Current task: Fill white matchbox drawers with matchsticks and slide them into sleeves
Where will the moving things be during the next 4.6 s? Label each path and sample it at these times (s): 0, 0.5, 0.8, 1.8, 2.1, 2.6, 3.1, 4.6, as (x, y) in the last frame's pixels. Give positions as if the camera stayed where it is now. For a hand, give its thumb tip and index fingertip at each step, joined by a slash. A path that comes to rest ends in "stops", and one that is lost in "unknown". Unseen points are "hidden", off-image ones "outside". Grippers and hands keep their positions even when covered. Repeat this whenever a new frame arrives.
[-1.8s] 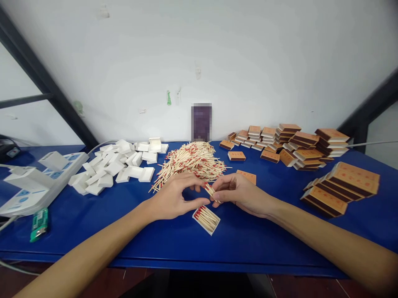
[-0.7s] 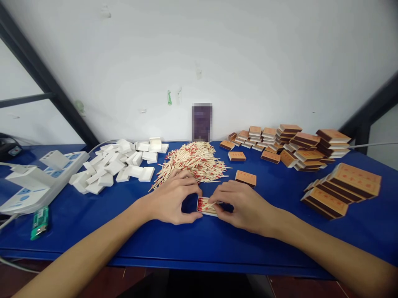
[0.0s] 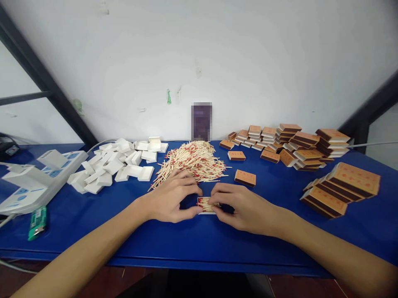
orange matchbox sleeve: (246, 178) (246, 178) (246, 178) (246, 178) (246, 178) (240, 183) (222, 201) (212, 205)
left hand: (203, 211)/(201, 199) (200, 202)/(203, 197) (203, 202)/(202, 199) (205, 212)/(204, 200) (204, 212)/(207, 195) (204, 207)/(208, 190) (205, 213)/(207, 199) (201, 199)/(209, 197)
right hand: (216, 208)/(212, 214) (216, 203)/(218, 208) (213, 203)/(217, 210) (214, 208)/(217, 209) (213, 205)/(213, 199) (244, 191)/(243, 187) (226, 212)/(225, 199) (213, 221)/(207, 202)

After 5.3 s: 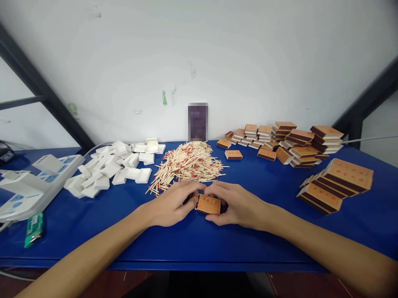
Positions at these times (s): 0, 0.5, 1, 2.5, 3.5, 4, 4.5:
orange matchbox sleeve: (209, 204) (209, 202) (209, 201) (329, 197) stops
white matchbox drawer: (143, 175) (143, 175) (143, 175) (142, 174) (198, 225) stops
left hand: (198, 199)/(209, 195) (199, 200)/(208, 192) (196, 201)/(211, 188) (145, 180)/(144, 168) (181, 226)/(191, 225) (160, 160)/(163, 163) (164, 171)/(166, 175)
right hand: (209, 219)/(206, 202) (209, 215)/(205, 200) (208, 213)/(203, 198) (237, 174)/(229, 166) (204, 198)/(192, 201) (186, 188)/(173, 193) (204, 197)/(191, 203)

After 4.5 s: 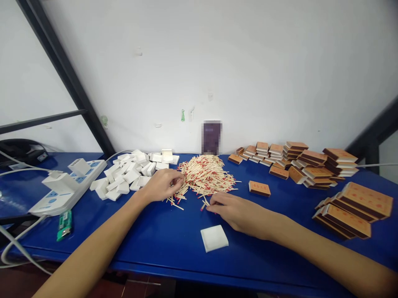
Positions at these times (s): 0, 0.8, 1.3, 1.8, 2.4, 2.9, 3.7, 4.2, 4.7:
small bunch of red-tipped matchsticks: (205, 204) (215, 207) (213, 210) (216, 210) stops
left hand: (181, 180)/(182, 184) (196, 192)/(198, 196) (200, 199)/(202, 200) (205, 197)/(204, 196) (211, 193)/(212, 192) (210, 210)/(210, 209) (206, 204)/(206, 206) (205, 203)/(204, 206) (207, 209)/(208, 210)
right hand: (219, 209)/(206, 214) (215, 212)/(209, 209) (216, 210)/(207, 204) (219, 210)/(220, 214) (218, 190)/(215, 190) (224, 192)/(224, 196) (218, 210)/(218, 213) (216, 215)/(216, 213) (219, 212)/(217, 210)

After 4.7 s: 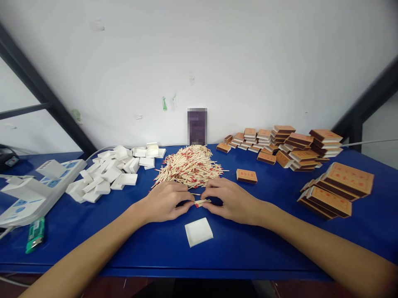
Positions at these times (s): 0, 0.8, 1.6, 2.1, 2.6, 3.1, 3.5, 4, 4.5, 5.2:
left hand: (192, 203)/(193, 204) (189, 205)/(191, 204) (191, 203)/(193, 204) (190, 203)/(187, 203) (195, 237)/(192, 221) (186, 196)/(193, 196) (186, 191)/(187, 191) (190, 190)/(187, 184) (188, 184)/(188, 184) (189, 179)/(188, 183)
right hand: (204, 205)/(202, 203) (214, 199)/(204, 199) (207, 205)/(205, 205) (204, 200)/(203, 202) (208, 197)/(195, 198) (208, 195)/(197, 194) (205, 195)/(205, 192) (206, 197)/(205, 203) (207, 192)/(207, 197) (204, 184)/(201, 181)

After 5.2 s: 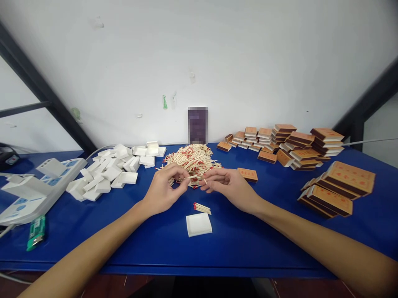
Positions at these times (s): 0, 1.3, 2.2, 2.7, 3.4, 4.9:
left hand: (189, 178)/(188, 181) (184, 183)/(184, 183) (192, 184)/(193, 185) (202, 195)/(206, 195) (191, 202)/(190, 201) (199, 203)/(196, 201)
right hand: (204, 182)/(201, 180) (202, 200)/(201, 202) (204, 184)/(205, 185) (206, 184)/(207, 185) (201, 202)/(204, 205) (207, 202)/(201, 202)

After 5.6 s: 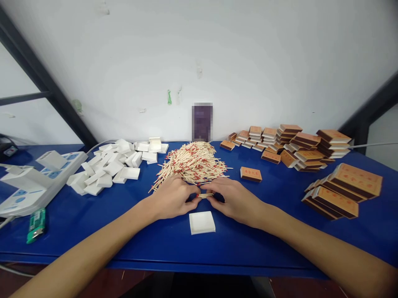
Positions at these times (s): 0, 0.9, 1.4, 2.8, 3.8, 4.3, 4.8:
white matchbox drawer: (202, 223) (202, 223) (202, 223) (200, 218) (200, 204) (199, 199) (200, 201)
small bunch of red-tipped matchsticks: (205, 195) (203, 195) (203, 208) (200, 218) (200, 204) stops
left hand: (199, 197)/(198, 198) (196, 196)/(194, 197) (196, 211)/(196, 210) (196, 196)/(193, 200) (198, 215)/(199, 205) (197, 209)/(201, 200) (198, 210)/(201, 205)
right hand: (210, 196)/(200, 193) (206, 197)/(202, 199) (206, 208)/(202, 211) (207, 216)/(210, 223) (209, 214)/(208, 208) (208, 208)/(201, 203) (209, 209)/(206, 202)

